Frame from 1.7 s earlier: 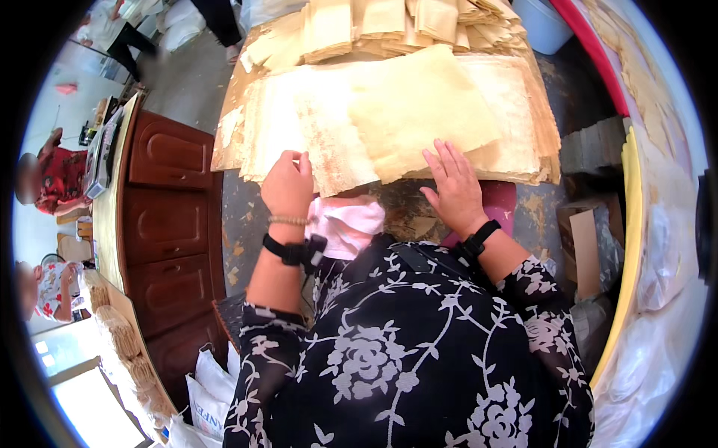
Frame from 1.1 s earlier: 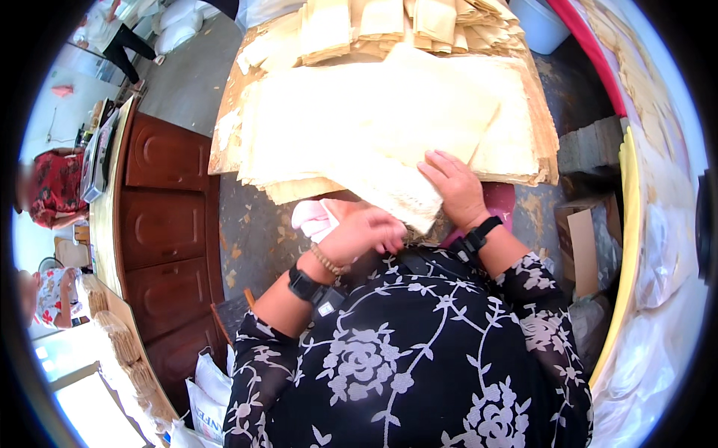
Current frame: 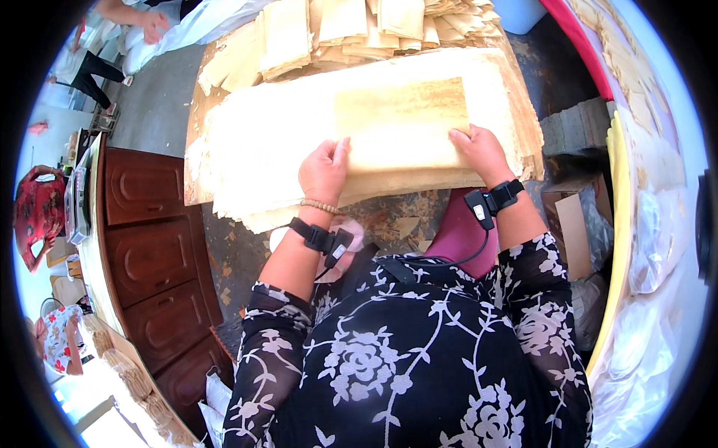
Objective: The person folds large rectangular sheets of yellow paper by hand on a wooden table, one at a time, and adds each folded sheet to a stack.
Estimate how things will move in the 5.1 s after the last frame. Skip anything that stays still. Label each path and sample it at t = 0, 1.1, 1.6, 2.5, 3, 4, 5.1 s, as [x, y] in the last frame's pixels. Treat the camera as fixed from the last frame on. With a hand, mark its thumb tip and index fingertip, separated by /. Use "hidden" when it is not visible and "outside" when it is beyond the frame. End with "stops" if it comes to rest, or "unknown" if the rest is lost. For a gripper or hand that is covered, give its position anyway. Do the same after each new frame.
yellow paper sheet: [401, 123] [403, 121] [398, 138] [392, 141] [388, 87] [291, 30] [291, 30]
yellow paper sheet: [294, 132] [294, 132] [294, 132] [294, 132] [294, 132] [294, 132] [390, 115]
left hand: [347, 139]/[343, 154] [364, 158]/[369, 135] [337, 140]/[332, 148] [411, 167]/[401, 120] [336, 112]/[341, 94] [416, 172]/[419, 143] [434, 144]/[424, 143]
right hand: [452, 131]/[454, 132] [460, 152]/[455, 131] [453, 115]/[458, 119] [400, 151]/[401, 118] [509, 124]/[505, 107] [508, 190]/[497, 180] [510, 136]/[482, 126]

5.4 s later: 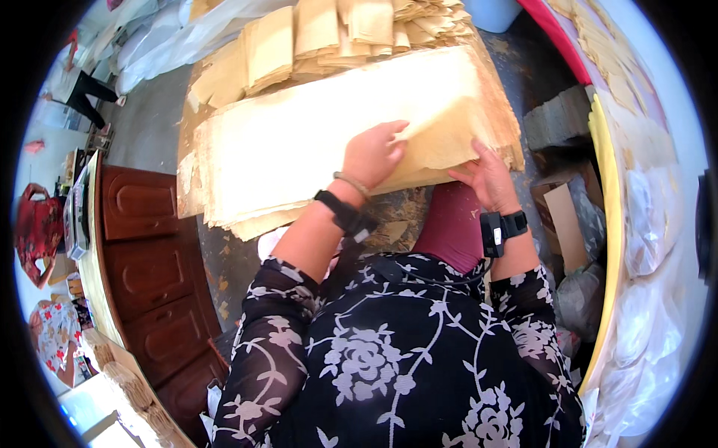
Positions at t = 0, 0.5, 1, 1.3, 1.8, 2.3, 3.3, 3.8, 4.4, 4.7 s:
yellow paper sheet: [348, 123] [298, 123] [313, 123] [289, 110] [321, 128] [329, 135] [387, 118] [387, 124] [319, 140] [311, 152]
left hand: [409, 139]/[402, 139] [318, 122]/[336, 122] [318, 114]/[334, 122] [292, 98]/[294, 97] [355, 197]/[365, 190] [224, 194]/[227, 186] [426, 174]/[421, 143] [354, 134]/[341, 103] [310, 201]/[314, 190] [286, 184]/[301, 186]
right hand: [484, 136]/[467, 133] [482, 133]/[496, 112] [390, 157]/[386, 135] [385, 164]/[387, 138] [415, 137]/[396, 148] [466, 146]/[456, 146] [473, 153]/[452, 152] [464, 160]/[459, 163] [380, 211]/[367, 200] [349, 180]/[330, 157]

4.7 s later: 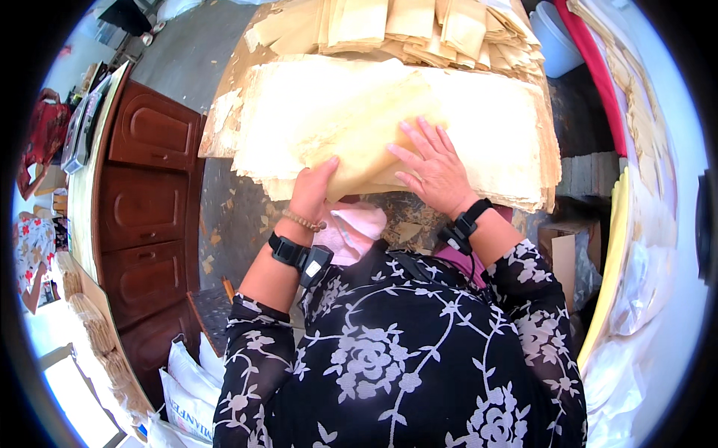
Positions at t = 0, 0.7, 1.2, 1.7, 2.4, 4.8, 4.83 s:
yellow paper sheet: [370, 132] [368, 130] [377, 147] [378, 151] [375, 147] [375, 9] [375, 9]
left hand: [335, 156]/[347, 163] [363, 178]/[364, 143] [311, 160]/[313, 165] [322, 159]/[310, 161] [368, 170]/[367, 136] [452, 178]/[462, 161] [450, 179]/[459, 161]
right hand: [403, 171]/[393, 144] [415, 155]/[403, 131] [444, 153]/[436, 144] [440, 146]/[448, 147] [387, 163]/[386, 132] [514, 203]/[503, 191] [515, 202]/[504, 190]

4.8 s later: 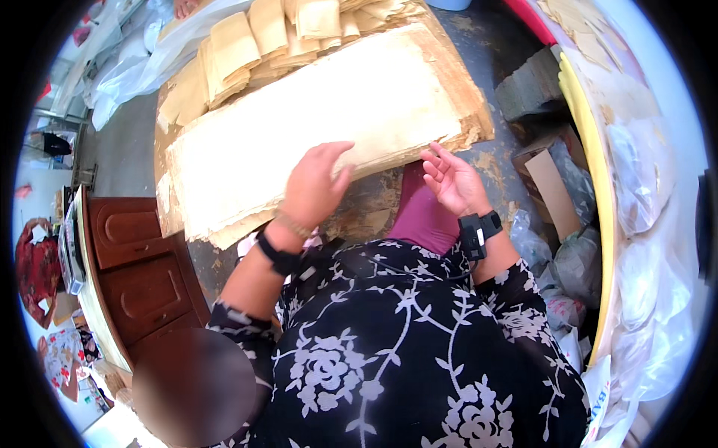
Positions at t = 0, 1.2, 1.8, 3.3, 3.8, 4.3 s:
yellow paper sheet: [323, 121] [316, 126] [325, 107] [320, 125] [330, 125] [322, 101]
left hand: [348, 163]/[349, 142] [396, 148]/[384, 120] [279, 74]/[285, 79] [330, 217]/[336, 211] [222, 194]/[232, 186] [259, 143]/[247, 118]
right hand: [446, 149]/[433, 142] [404, 130]/[399, 134] [413, 130]/[411, 138] [403, 131]/[390, 134] [423, 130]/[412, 134] [405, 137]/[399, 135]

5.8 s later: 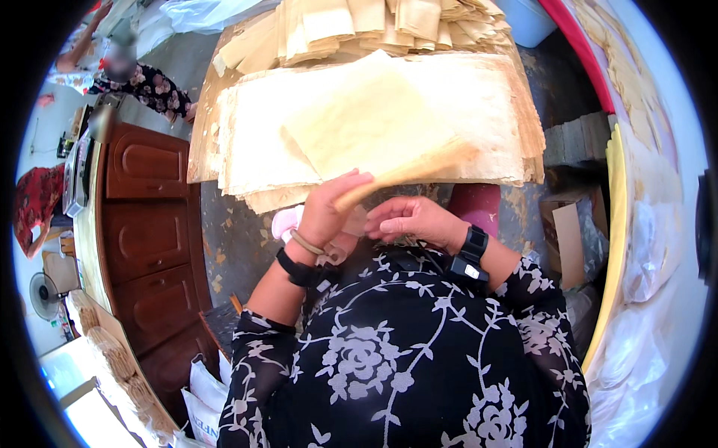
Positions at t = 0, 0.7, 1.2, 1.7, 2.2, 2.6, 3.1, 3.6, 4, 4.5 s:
yellow paper sheet: [376, 129] [352, 133] [356, 127] [370, 150] [374, 153] [375, 147] [365, 146] [379, 138] outside [317, 15]
left hand: [361, 191]/[368, 177] [333, 159]/[313, 144] [326, 174]/[330, 154] [312, 170]/[313, 161] [318, 156]/[315, 164] [322, 144]/[306, 150] [343, 150]/[326, 124] [346, 158]/[352, 134] [314, 19]/[303, 14] [399, 142]/[400, 119]
right hand: [388, 215]/[377, 211] [387, 165]/[375, 144] [427, 138]/[417, 126] [431, 145]/[429, 141] [427, 155]/[429, 148] [423, 145]/[446, 146] [367, 165]/[363, 133] [427, 133]/[429, 104] [532, 172]/[528, 160] [521, 191]/[505, 187]

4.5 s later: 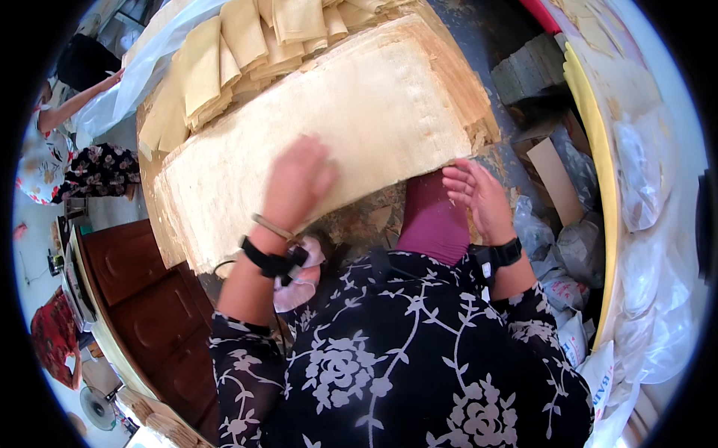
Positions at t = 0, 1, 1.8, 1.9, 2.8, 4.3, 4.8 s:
yellow paper sheet: [325, 129] [280, 160] [316, 110] [333, 117] [338, 137] [271, 163] [292, 179]
left hand: [323, 164]/[315, 140] [250, 227]/[285, 221] [325, 156]/[324, 123] [366, 154]/[369, 125] [295, 157]/[292, 124] [294, 210]/[278, 181] [241, 222]/[246, 225]
right hand: [474, 160]/[457, 160] [424, 123]/[414, 125] [415, 153]/[403, 149] [413, 157]/[398, 152] [406, 174]/[399, 175] [327, 166]/[303, 147] [332, 151]/[331, 143]

